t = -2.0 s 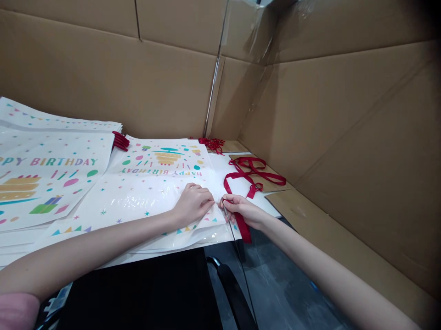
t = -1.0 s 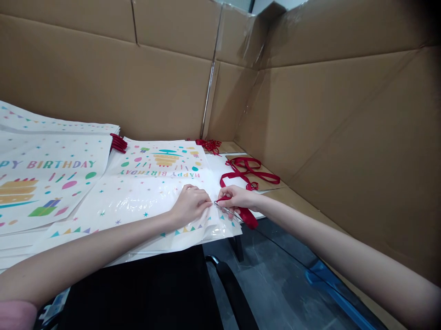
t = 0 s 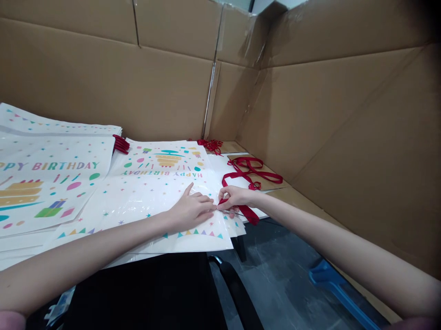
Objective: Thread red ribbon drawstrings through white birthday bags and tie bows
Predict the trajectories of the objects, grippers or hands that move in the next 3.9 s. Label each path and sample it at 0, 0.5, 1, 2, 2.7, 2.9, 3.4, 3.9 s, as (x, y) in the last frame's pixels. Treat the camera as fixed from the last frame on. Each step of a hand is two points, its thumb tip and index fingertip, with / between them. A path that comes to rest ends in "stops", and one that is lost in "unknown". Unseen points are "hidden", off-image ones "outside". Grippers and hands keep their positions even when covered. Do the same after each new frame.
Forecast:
red ribbon drawstring: (247, 213) (248, 214) (250, 216) (228, 208) (242, 210) (243, 211) (233, 208) (230, 203)
left hand: (213, 213)/(215, 213) (213, 214)/(213, 215) (214, 214)/(213, 215) (214, 216)/(217, 210) (218, 221)/(220, 197) stops
right hand: (216, 211)/(221, 204) (215, 205)/(228, 209) (219, 207)/(229, 211) (231, 213)/(232, 213) (221, 208)/(222, 209) (220, 209)/(222, 209) (235, 217)/(236, 214) (231, 211)/(229, 210)

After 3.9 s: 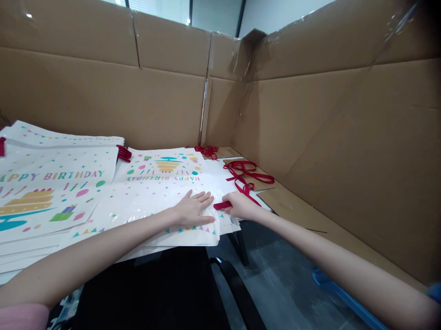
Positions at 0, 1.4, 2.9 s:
right hand: (228, 210)/(226, 210) (216, 208)/(214, 206) (228, 207)/(230, 205)

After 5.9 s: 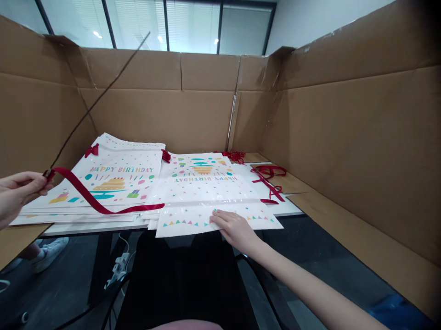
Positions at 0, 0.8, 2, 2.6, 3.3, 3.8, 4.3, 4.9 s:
white birthday bag: (210, 192) (219, 232) (216, 209) stops
red ribbon drawstring: hidden (120, 190) (157, 172) (158, 176) (160, 184) (153, 182) (150, 177) (152, 182)
thin metal threading rod: hidden (93, 107) (175, 115) (124, 157) (123, 185) (121, 171) (132, 152) (136, 156)
right hand: (220, 226)/(208, 220) (213, 171)/(213, 172) (169, 176)/(169, 181) (175, 183)/(176, 188) (180, 184)/(176, 188) (175, 181)/(174, 186) stops

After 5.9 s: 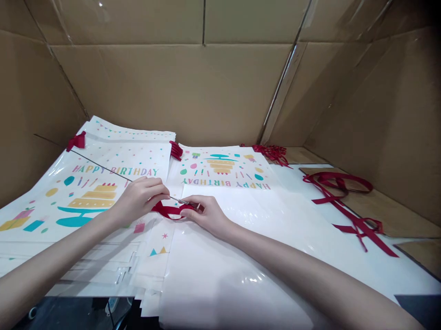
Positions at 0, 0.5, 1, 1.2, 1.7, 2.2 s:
red ribbon drawstring: (166, 211) (169, 210) (180, 215) (176, 212) (167, 209) (161, 209)
thin metal threading rod: (110, 171) (110, 175) (126, 179) (124, 177) (133, 172) (136, 174)
left hand: (165, 192)/(166, 198) (166, 192)/(166, 199) (194, 204)/(191, 208) (192, 202)/(187, 210) (184, 205)/(178, 211) (178, 210)/(171, 213)
right hand: (180, 210)/(178, 207) (184, 207)/(183, 202) (184, 209)/(194, 197) (183, 211)/(194, 197) (181, 216)/(189, 200) (185, 216)/(184, 215)

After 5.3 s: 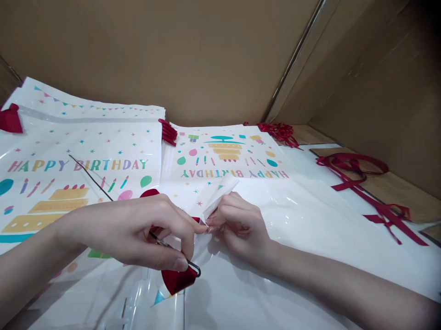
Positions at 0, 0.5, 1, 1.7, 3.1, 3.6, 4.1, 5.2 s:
red ribbon drawstring: (176, 278) hidden hidden (180, 277) (178, 279) (176, 282) (175, 259) (177, 250)
thin metal threading rod: (117, 204) hidden hidden (106, 207) (100, 207) (100, 208) (90, 200) (88, 209)
right hand: (217, 220)/(216, 233) (220, 220)/(214, 232) (208, 218)/(212, 224) (217, 219)/(216, 231) (212, 215)/(210, 226) (215, 218)/(214, 229) (213, 213)/(210, 227) (207, 215)/(203, 224)

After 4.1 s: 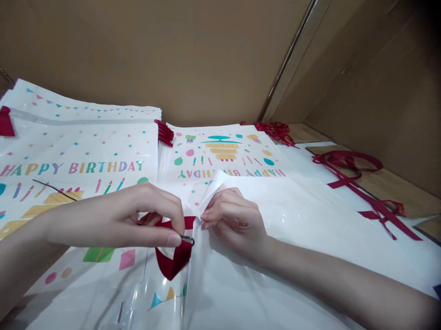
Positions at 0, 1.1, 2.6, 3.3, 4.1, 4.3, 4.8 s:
red ribbon drawstring: (172, 261) (175, 252) (164, 240) (150, 224) (150, 225) (151, 226) (143, 224)
thin metal threading rod: (83, 203) (82, 212) (113, 192) (113, 186) (117, 202) (122, 201) (126, 207)
left hand: (185, 241)/(170, 252) (192, 224)/(173, 234) (187, 216)/(172, 218) (143, 201)/(138, 211) (144, 210)/(138, 215) (159, 209)/(155, 218) (140, 197)/(128, 205)
right hand: (210, 213)/(207, 228) (205, 216)/(201, 225) (195, 234)/(188, 235) (194, 235)/(184, 234) (191, 266)/(177, 235) (188, 268)/(175, 231) (188, 267)/(175, 229)

